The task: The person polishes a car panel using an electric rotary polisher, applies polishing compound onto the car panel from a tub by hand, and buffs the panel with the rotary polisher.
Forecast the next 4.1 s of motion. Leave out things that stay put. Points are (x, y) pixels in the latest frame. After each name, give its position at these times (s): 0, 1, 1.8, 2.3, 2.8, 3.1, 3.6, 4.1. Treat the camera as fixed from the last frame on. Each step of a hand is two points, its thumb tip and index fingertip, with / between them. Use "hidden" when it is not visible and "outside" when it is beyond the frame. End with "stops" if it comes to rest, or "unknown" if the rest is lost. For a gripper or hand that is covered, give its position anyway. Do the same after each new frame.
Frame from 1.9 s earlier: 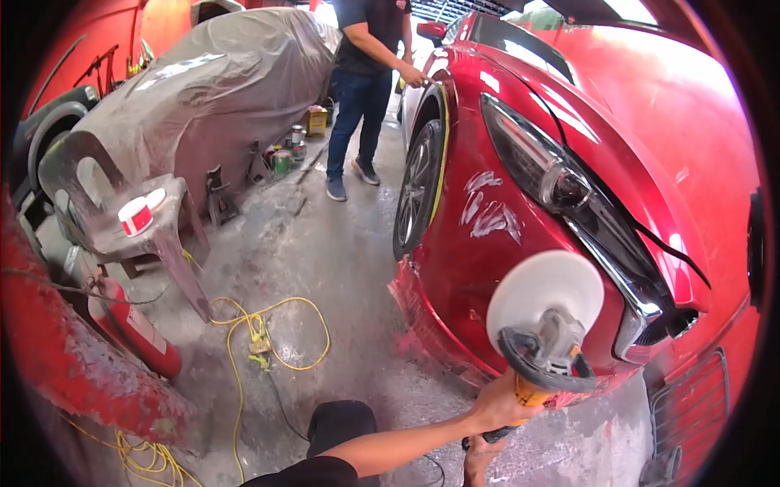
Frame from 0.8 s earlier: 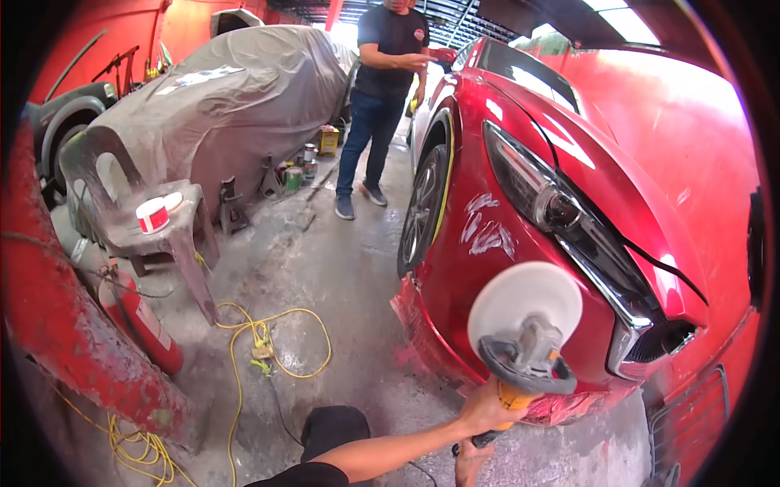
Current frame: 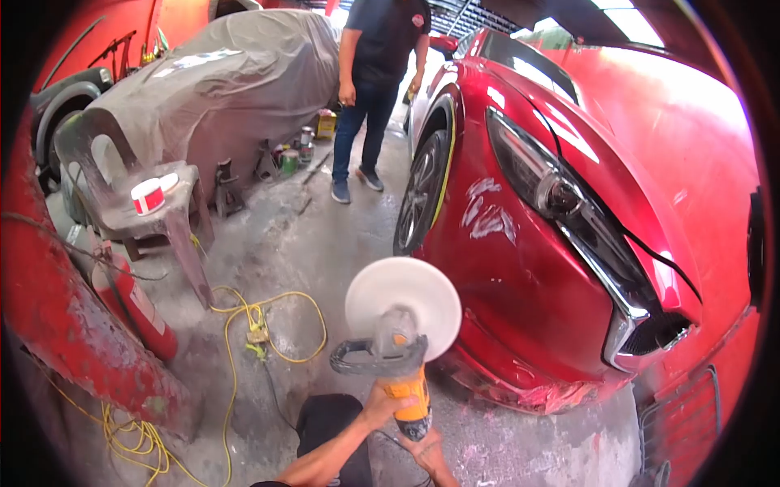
yellow rotary polisher with white pad: (399, 353) (359, 362) stops
left hand: (417, 396)/(418, 377) (374, 391)/(373, 372) (370, 385)/(372, 369) stops
right hand: (400, 433)/(411, 421) (386, 432)/(403, 421) (381, 429)/(396, 418) stops

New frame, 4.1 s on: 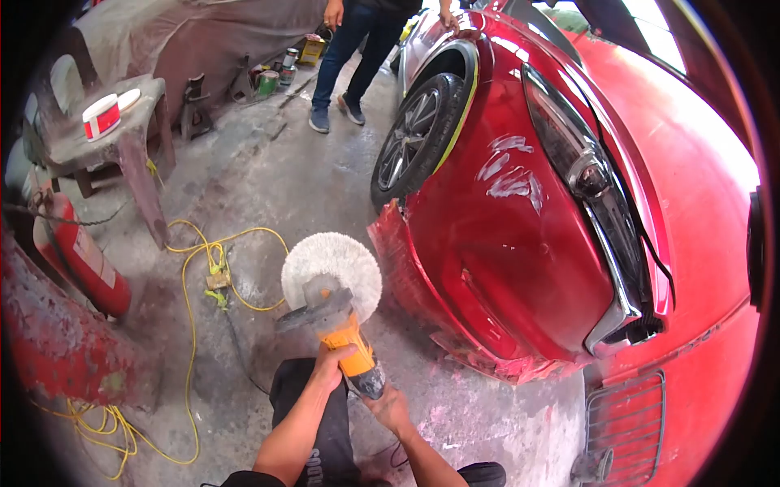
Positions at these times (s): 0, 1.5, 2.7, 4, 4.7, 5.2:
yellow rotary polisher with white pad: (335, 317) (335, 315) (336, 316) (339, 319) (366, 336) (512, 356)
left hand: (355, 346)/(356, 329) (357, 348)/(357, 329) (356, 349)/(357, 329) (357, 350)/(356, 328) (386, 372)/(380, 346) (522, 410)/(518, 392)
right hand: (365, 393)/(379, 384) (362, 395)/(380, 385) (360, 396)/(377, 382) (359, 397)/(377, 383) (377, 409)/(387, 397) (462, 421)/(464, 416)

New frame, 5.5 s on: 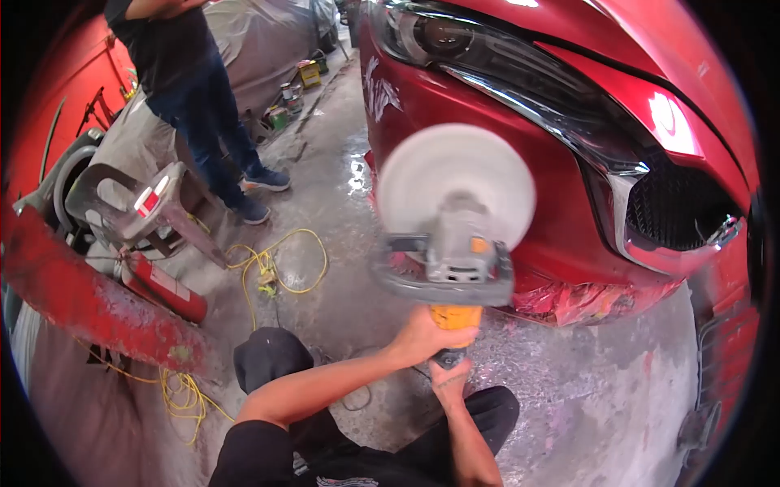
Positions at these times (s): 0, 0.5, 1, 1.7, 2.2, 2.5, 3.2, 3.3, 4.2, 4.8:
yellow rotary polisher with white pad: (459, 265) (458, 259) (358, 173) (371, 190) (459, 248) (430, 225) (389, 206) (417, 223) (544, 284) (456, 240)
left hand: (474, 329)/(472, 304) (461, 316)/(461, 289) (389, 220)/(388, 194) (407, 241)/(405, 218) (477, 322)/(477, 290) (463, 294)/(459, 270) (430, 258)/(426, 235) (460, 285)/(456, 261) (559, 370)/(538, 306) (485, 310)/(484, 284)
right hand: (433, 348)/(443, 345) (422, 346)/(430, 342) (397, 299)/(416, 285) (407, 303)/(423, 289) (435, 352)/(444, 344) (434, 344)/(448, 332) (418, 316)/(433, 301) (430, 330)/(443, 316) (488, 416)/(497, 407) (449, 357)/(458, 346)

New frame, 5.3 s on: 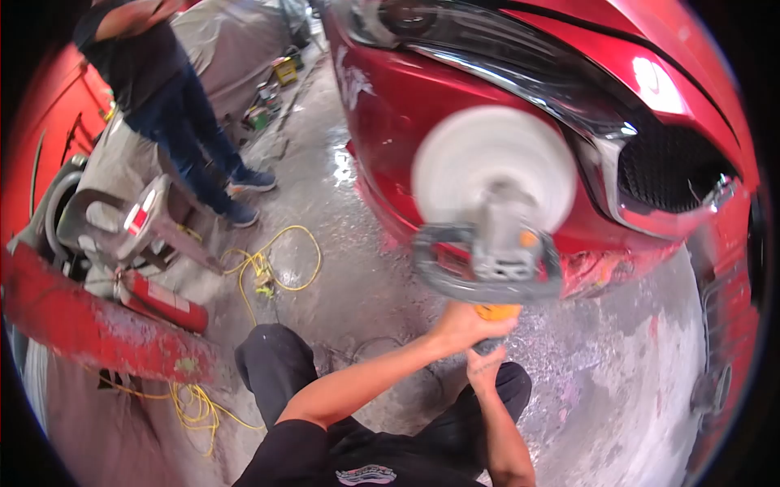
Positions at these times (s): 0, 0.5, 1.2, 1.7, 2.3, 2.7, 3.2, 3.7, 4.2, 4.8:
yellow rotary polisher with white pad: (502, 258) (435, 221) (308, 122) (332, 164) (336, 156) (314, 121) (286, 94) (333, 151) (299, 99) (298, 96)
left hand: (511, 316)/(507, 293) (450, 289)/(441, 252) (311, 152)/(319, 135) (322, 200)/(331, 185) (309, 191)/(324, 174) (295, 158)/(308, 138) (278, 123)/(293, 108) (292, 198)/(317, 164) (287, 133)/(300, 118) (295, 129)/(305, 116)
right hand: (460, 342)/(468, 336) (423, 319)/(428, 319) (329, 212)/(345, 200) (326, 232)/(338, 227) (314, 229)/(325, 227) (306, 218)/(319, 212) (283, 198)/(299, 191) (289, 250)/(296, 248) (296, 201)/(311, 192) (303, 189)/(320, 181)

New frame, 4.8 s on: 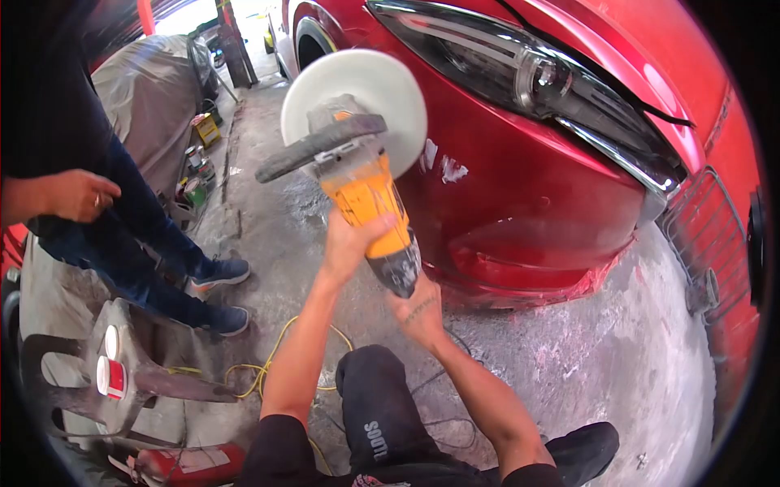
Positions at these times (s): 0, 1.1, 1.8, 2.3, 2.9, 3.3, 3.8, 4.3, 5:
yellow rotary polisher with white pad: (353, 164) (411, 275) (389, 234) (340, 114) (340, 133) (446, 237) (379, 210) (377, 205) (339, 121)
left hand: (398, 223)/(391, 199) (445, 316)/(440, 292) (423, 286)/(412, 254) (382, 165)/(378, 145) (381, 183)/(374, 160) (462, 308)/(444, 262) (416, 266)/(407, 237) (415, 255)/(406, 231) (378, 165)/(373, 152)
right hand: (391, 295)/(403, 277) (451, 367)/(458, 351) (426, 352)/(435, 336) (380, 271)/(392, 255) (387, 284)/(398, 265) (422, 360)/(429, 349) (419, 333)/(429, 312) (430, 330)/(436, 314) (395, 270)/(412, 253)

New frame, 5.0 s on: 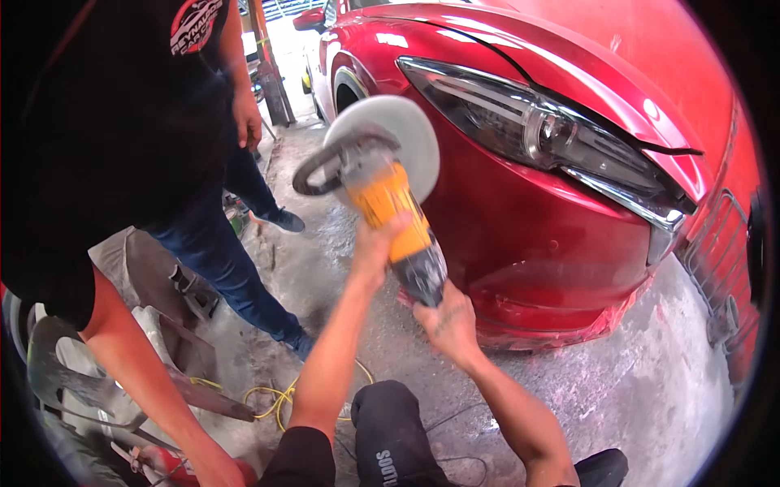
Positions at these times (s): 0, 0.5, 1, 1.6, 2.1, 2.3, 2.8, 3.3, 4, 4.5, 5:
yellow rotary polisher with white pad: (375, 173) (430, 248) (450, 284) (466, 324) (464, 302) (491, 305) (547, 340) (618, 321) (534, 340) (461, 391) (573, 437)
left hand: (407, 213)/(403, 201) (460, 311)/(454, 276) (490, 341)/(484, 309) (506, 370)/(498, 347) (507, 355)/(499, 342) (532, 370)/(524, 347) (552, 394)/(548, 371) (608, 370)/(593, 338) (553, 397)/(549, 369) (538, 409)/(507, 382) (649, 417)/(616, 413)
right hand: (418, 305)/(434, 291) (437, 370)/(448, 352) (464, 391)/(473, 368) (485, 403)/(489, 393) (460, 386)/(463, 372) (481, 397)/(485, 381) (486, 415)/(495, 399) (541, 402)/(544, 387) (522, 412)/(532, 397) (559, 445)/(557, 412) unknown

